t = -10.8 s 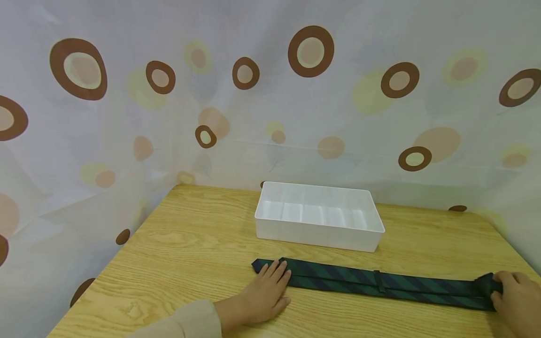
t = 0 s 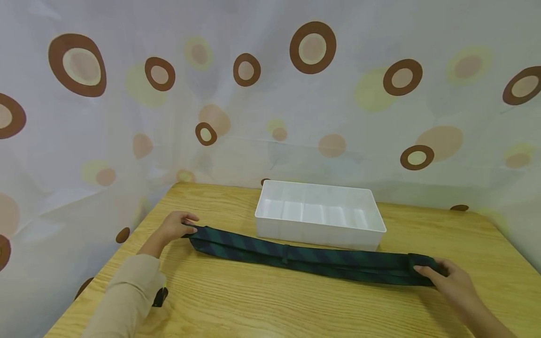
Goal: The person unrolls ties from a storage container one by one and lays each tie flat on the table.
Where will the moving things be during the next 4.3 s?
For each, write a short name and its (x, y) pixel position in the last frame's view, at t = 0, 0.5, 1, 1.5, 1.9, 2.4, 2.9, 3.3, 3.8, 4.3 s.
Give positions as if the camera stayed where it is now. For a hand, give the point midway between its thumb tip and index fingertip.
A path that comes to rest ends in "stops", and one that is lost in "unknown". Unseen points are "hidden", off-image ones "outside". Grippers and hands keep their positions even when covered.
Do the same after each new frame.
left hand: (206, 224) (204, 227) (204, 232) (217, 234) (227, 238) (232, 247) stops

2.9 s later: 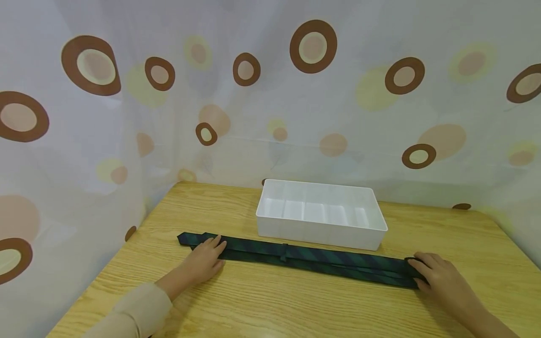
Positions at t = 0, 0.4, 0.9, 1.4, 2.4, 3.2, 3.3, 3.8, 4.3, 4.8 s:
right hand: (411, 267) (417, 270) (420, 270) (425, 273) (422, 273) (429, 265) (423, 263) (431, 272) (440, 271) (443, 268)

